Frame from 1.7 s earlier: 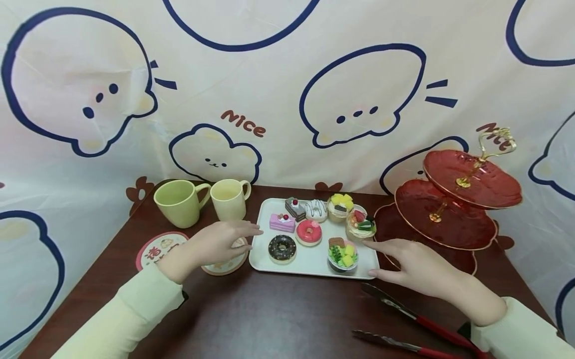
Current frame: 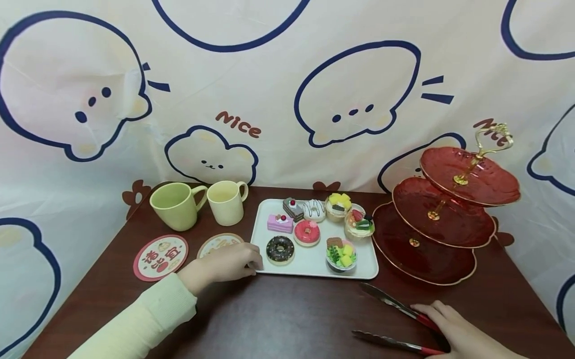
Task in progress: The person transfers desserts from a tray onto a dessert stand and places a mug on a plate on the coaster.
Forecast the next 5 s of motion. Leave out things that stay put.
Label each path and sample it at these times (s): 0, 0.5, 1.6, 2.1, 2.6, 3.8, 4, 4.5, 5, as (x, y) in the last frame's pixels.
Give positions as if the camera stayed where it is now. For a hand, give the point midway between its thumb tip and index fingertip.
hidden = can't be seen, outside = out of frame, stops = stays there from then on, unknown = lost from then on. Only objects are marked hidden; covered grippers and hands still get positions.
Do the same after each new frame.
metal tongs with red handles: (419, 332) (420, 330) (417, 289) (410, 284) (400, 284) (378, 269) stops
right hand: (411, 330) (416, 331) (418, 298) (410, 293) (402, 291) (381, 276) stops

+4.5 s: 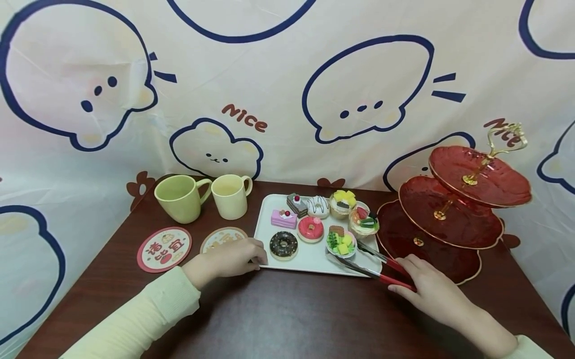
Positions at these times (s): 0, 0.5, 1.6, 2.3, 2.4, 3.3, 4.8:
metal tongs with red handles: (382, 269) (382, 269) (385, 270) (394, 268) (397, 267) (433, 275) (433, 260)
dessert cup with green, yellow and brown toppings: (341, 243) (341, 242) (344, 246) (351, 238) (354, 236) (390, 234) (398, 224)
right hand: (385, 276) (385, 277) (391, 279) (401, 276) (404, 276) (444, 285) (441, 269)

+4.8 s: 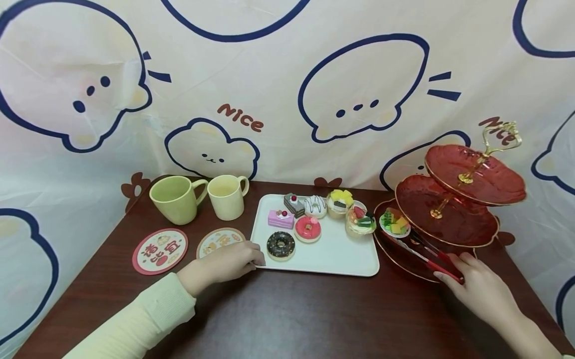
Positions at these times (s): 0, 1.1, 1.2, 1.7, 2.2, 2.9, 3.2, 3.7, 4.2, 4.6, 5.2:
metal tongs with red handles: (429, 258) (432, 262) (435, 263) (442, 270) (448, 281) (424, 267) (417, 261) (406, 254) (399, 256) (396, 261) (388, 262)
tart with red fruit and green leaves: (361, 220) (361, 220) (361, 220) (361, 220) (361, 220) (361, 220) (361, 220) (361, 220) (354, 224) (347, 228) (347, 229)
right hand: (438, 268) (440, 270) (443, 272) (452, 281) (460, 296) (430, 279) (420, 270) (412, 263) (406, 265) (403, 271) (394, 271)

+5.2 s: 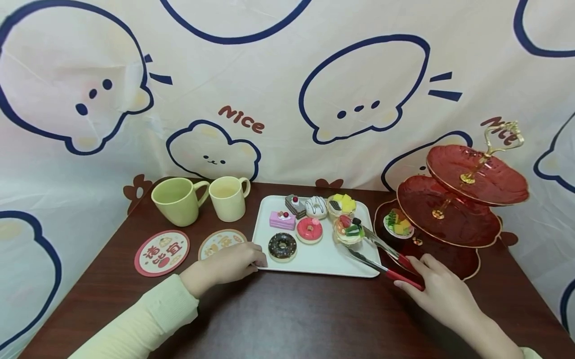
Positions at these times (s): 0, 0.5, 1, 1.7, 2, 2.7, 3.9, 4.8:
metal tongs with red handles: (390, 263) (385, 260) (384, 260) (393, 268) (405, 268) (434, 280) (481, 296) hidden
tart with red fruit and green leaves: (349, 230) (347, 229) (345, 230) (350, 235) (361, 233) (389, 237) (432, 249) hidden
right hand: (396, 272) (392, 270) (393, 271) (400, 277) (413, 279) (444, 292) (493, 310) unknown

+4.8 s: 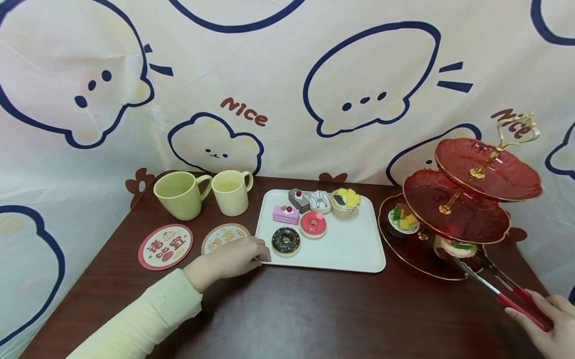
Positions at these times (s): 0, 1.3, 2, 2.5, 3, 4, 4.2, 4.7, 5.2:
metal tongs with red handles: hidden (479, 261) (481, 262) (489, 270) (496, 282) (462, 289) (447, 278) (409, 252) (393, 241)

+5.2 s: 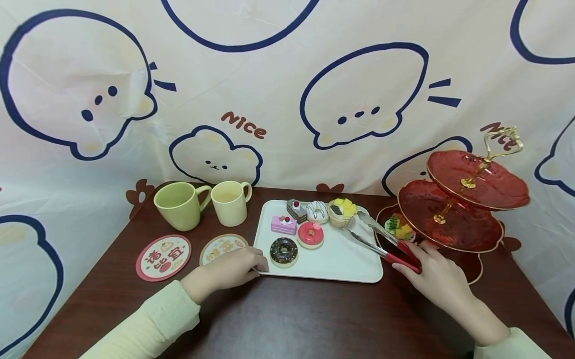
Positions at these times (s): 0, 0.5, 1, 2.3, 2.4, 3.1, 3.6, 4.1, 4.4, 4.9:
metal tongs with red handles: (390, 249) (380, 242) (374, 238) (375, 241) (375, 243) (384, 257) (405, 270) (437, 284) (452, 291) (469, 296)
tart with yellow fruit and dark chocolate label: (342, 210) (342, 210) (342, 210) (340, 212) (338, 212) (343, 222) (361, 233) (390, 239) (402, 244) (417, 248)
right hand: (395, 255) (386, 248) (379, 244) (380, 249) (379, 250) (389, 265) (413, 281) (447, 293) (461, 302) (476, 306)

